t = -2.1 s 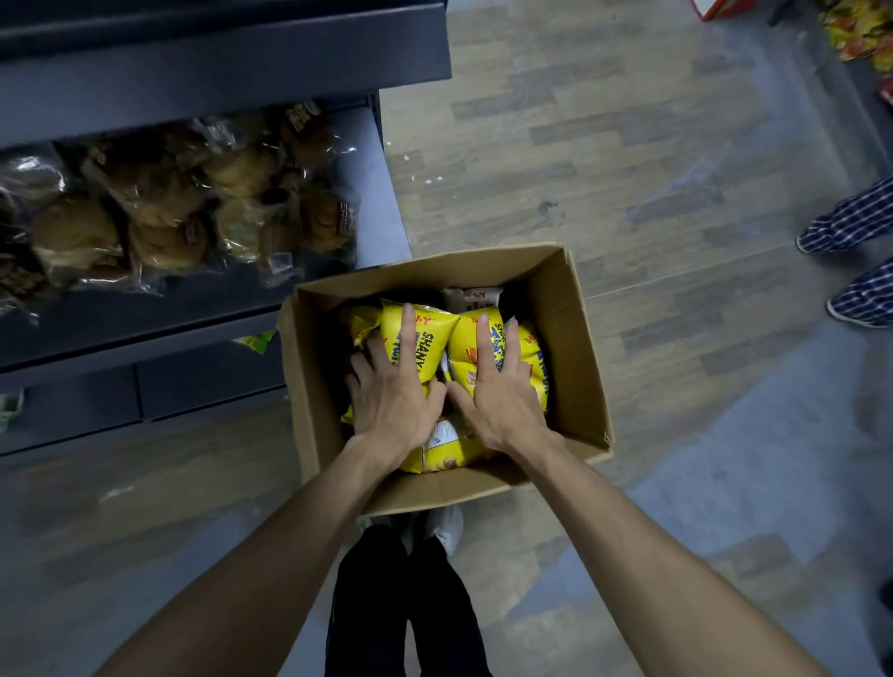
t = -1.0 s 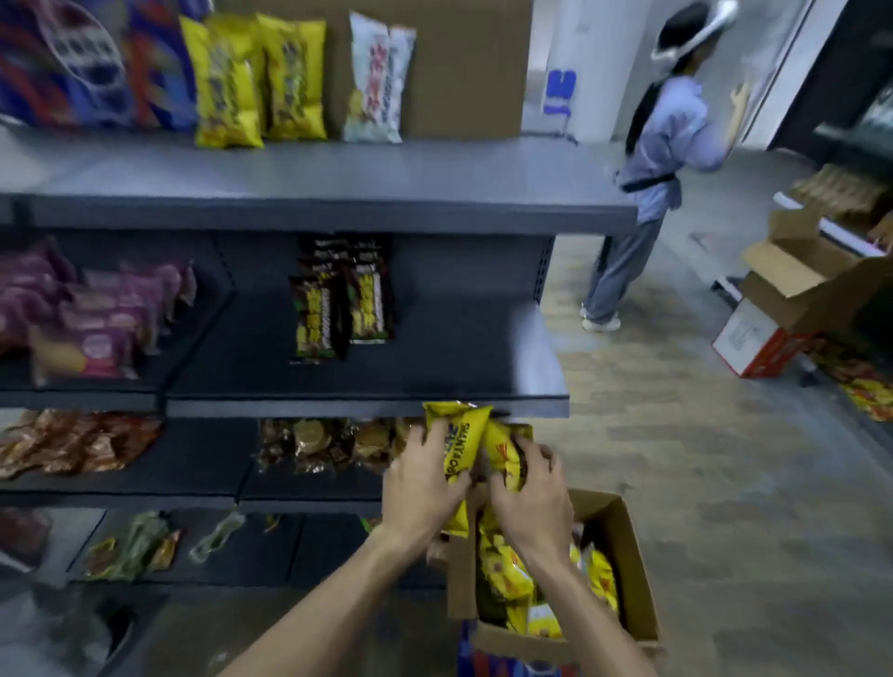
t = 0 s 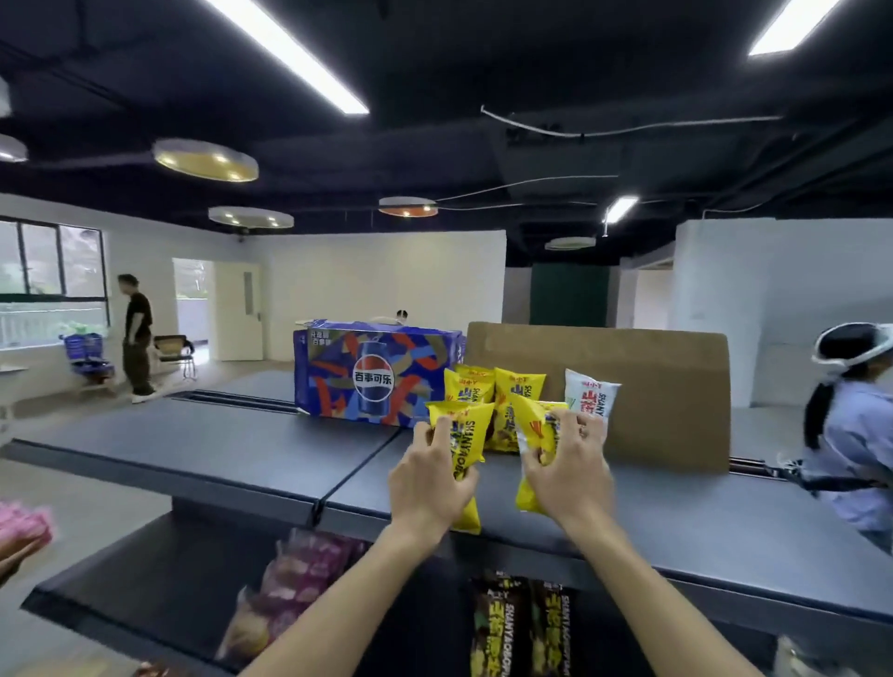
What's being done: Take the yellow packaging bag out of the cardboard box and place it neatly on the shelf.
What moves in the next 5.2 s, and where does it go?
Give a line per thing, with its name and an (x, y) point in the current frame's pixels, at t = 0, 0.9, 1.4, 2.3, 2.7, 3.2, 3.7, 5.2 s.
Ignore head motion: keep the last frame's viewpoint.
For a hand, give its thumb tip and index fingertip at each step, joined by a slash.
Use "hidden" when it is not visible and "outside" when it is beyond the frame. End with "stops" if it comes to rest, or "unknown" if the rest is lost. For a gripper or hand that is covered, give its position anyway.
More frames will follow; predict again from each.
yellow snack bag: (459, 458) (471, 433) (475, 428) (458, 403) stops
yellow snack bag: (539, 449) (516, 422) (517, 422) (510, 407) stops
left hand: (477, 459)/(449, 417) (477, 429)/(453, 385) (479, 457)/(451, 397) outside outside outside outside outside
right hand: (528, 443)/(550, 419) (491, 414)/(512, 378) (499, 434)/(521, 399) outside outside outside outside outside

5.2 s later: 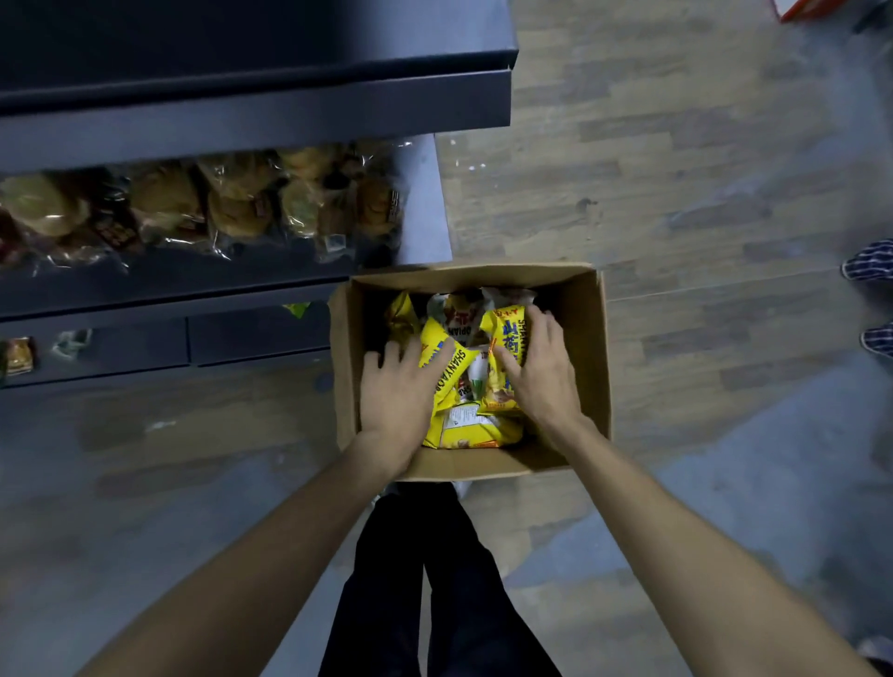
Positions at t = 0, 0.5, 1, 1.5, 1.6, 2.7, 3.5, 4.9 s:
yellow snack bag: (438, 368) (438, 359) (437, 343) (348, 378) (280, 401) hidden hidden hidden
yellow snack bag: (504, 356) (501, 339) (496, 333) (470, 367) (413, 384) hidden hidden hidden
left hand: (413, 387)/(441, 344) (463, 378)/(431, 324) (446, 349)/(435, 305) (373, 370)/(336, 289) (324, 381)/(276, 277) unknown
right hand: (496, 346)/(528, 307) (475, 348)/(511, 301) (478, 342)/(504, 295) (445, 363)/(488, 288) (397, 368)/(449, 277) unknown

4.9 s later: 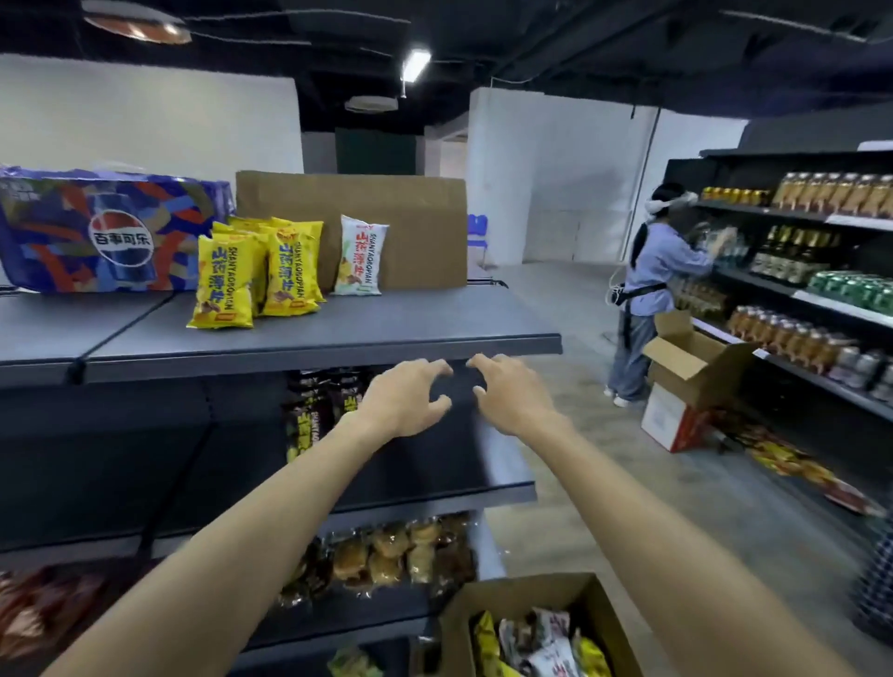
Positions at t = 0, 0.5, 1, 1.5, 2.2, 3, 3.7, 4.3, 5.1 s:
yellow snack bag: hidden outside outside outside outside (532, 637) (515, 661) (521, 661) (489, 593)
white snack bag: (554, 660) (554, 660) (554, 660) (554, 660) (554, 657) (563, 598) (548, 634) (552, 632) (538, 584)
left hand: (447, 395)/(449, 369) (582, 546)/(581, 522) (552, 623)/(548, 612) (545, 658)/(539, 641) outside/(520, 670) (542, 656)/(521, 636) (531, 667)/(511, 634) (532, 665)/(512, 640) (495, 597)/(469, 559)
right hand: (476, 385)/(472, 363) (624, 545)/(623, 521) (602, 644)/(606, 640) (604, 659)/(606, 651) outside/(555, 655) (563, 605)/(563, 585) (532, 647)/(549, 615) (545, 637)/(549, 610) (532, 589)/(535, 553)

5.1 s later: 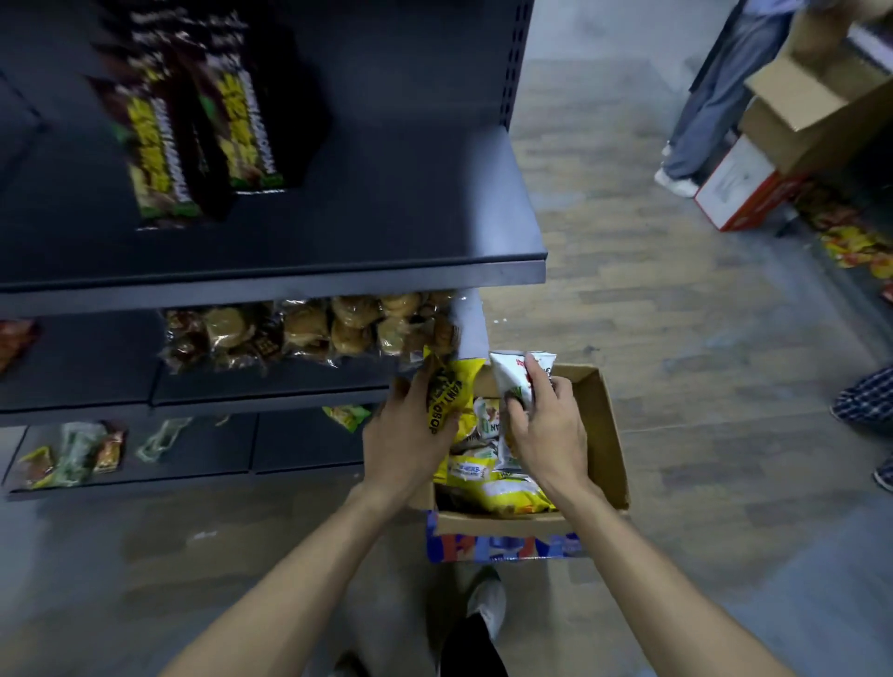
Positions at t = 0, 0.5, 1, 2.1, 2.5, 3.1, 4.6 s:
yellow snack bag: (446, 408) (36, 219) outside outside outside outside outside
white snack bag: (520, 401) (279, 226) outside outside outside outside outside
left hand: (457, 407)/(428, 357) (74, 245)/outside unknown
right hand: (512, 399)/(527, 356) (226, 205)/(245, 87) unknown

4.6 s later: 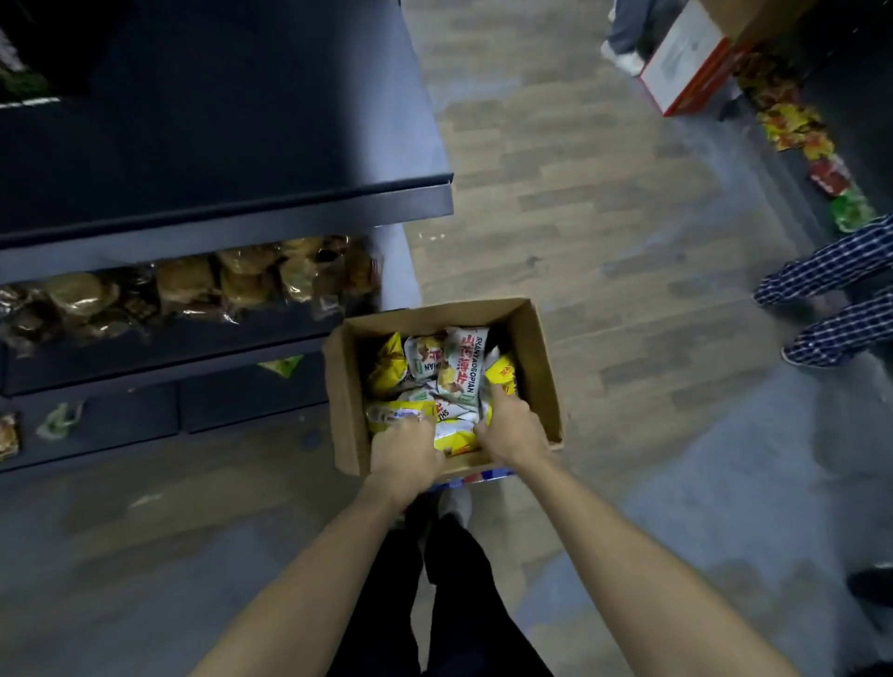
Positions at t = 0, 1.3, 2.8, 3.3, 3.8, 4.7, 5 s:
white snack bag: (462, 366) (465, 348) (443, 354) (407, 370) (104, 505) hidden hidden
yellow snack bag: (500, 384) (488, 381) (471, 362) (463, 361) (319, 400) hidden hidden
left hand: (437, 445)/(427, 430) (451, 387)/(456, 345) (446, 366)/(432, 341) (417, 377)/(394, 335) (211, 437)/(153, 366) unknown
right hand: (478, 421)/(490, 396) (485, 404)/(492, 377) (470, 372)/(479, 333) (457, 374)/(471, 317) (290, 429)/(329, 329) unknown

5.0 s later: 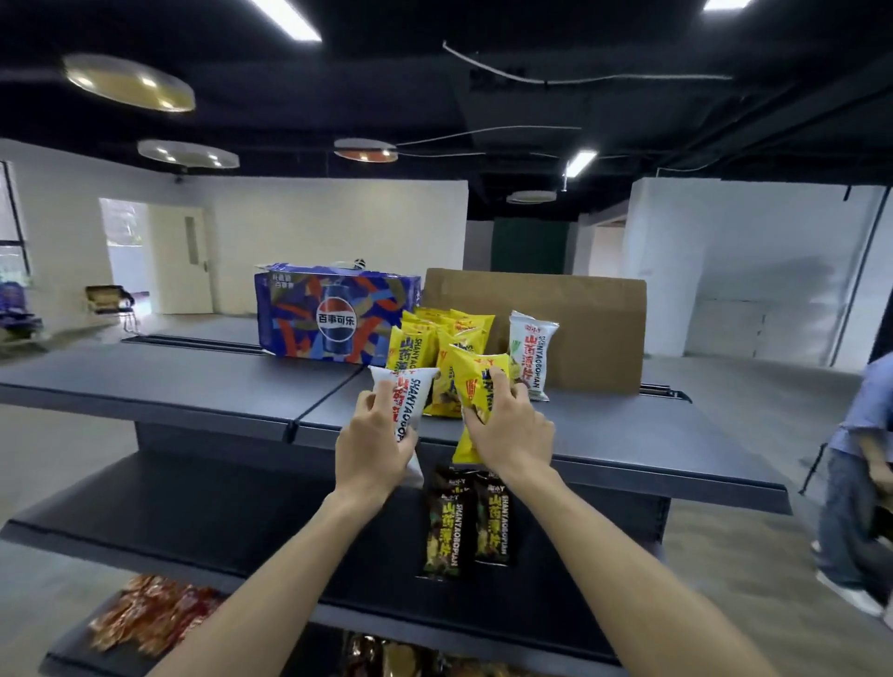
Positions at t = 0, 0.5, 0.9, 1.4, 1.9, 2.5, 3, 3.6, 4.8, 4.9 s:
white snack bag: (400, 419) (303, 372) (289, 373) (325, 356) (501, 344) (531, 363) (527, 365) (526, 365) hidden hidden
yellow snack bag: (480, 402) (400, 367) (403, 373) (396, 374) (399, 376) (399, 376) (399, 376) (399, 376) hidden hidden
left hand: (416, 423)/(393, 388) (321, 378)/(302, 346) (311, 379)/(293, 353) (343, 366)/(326, 335) (505, 358)/(499, 324) (544, 377)/(520, 338) (550, 397)/(518, 358) (577, 420)/(569, 390) outside outside
right hand: (468, 401)/(496, 366) (379, 368)/(410, 337) (374, 374)/(412, 340) (374, 384)/(406, 350) (566, 386)/(580, 352) (600, 405)/(594, 369) (571, 406)/(571, 378) (597, 418)/(606, 399) outside outside

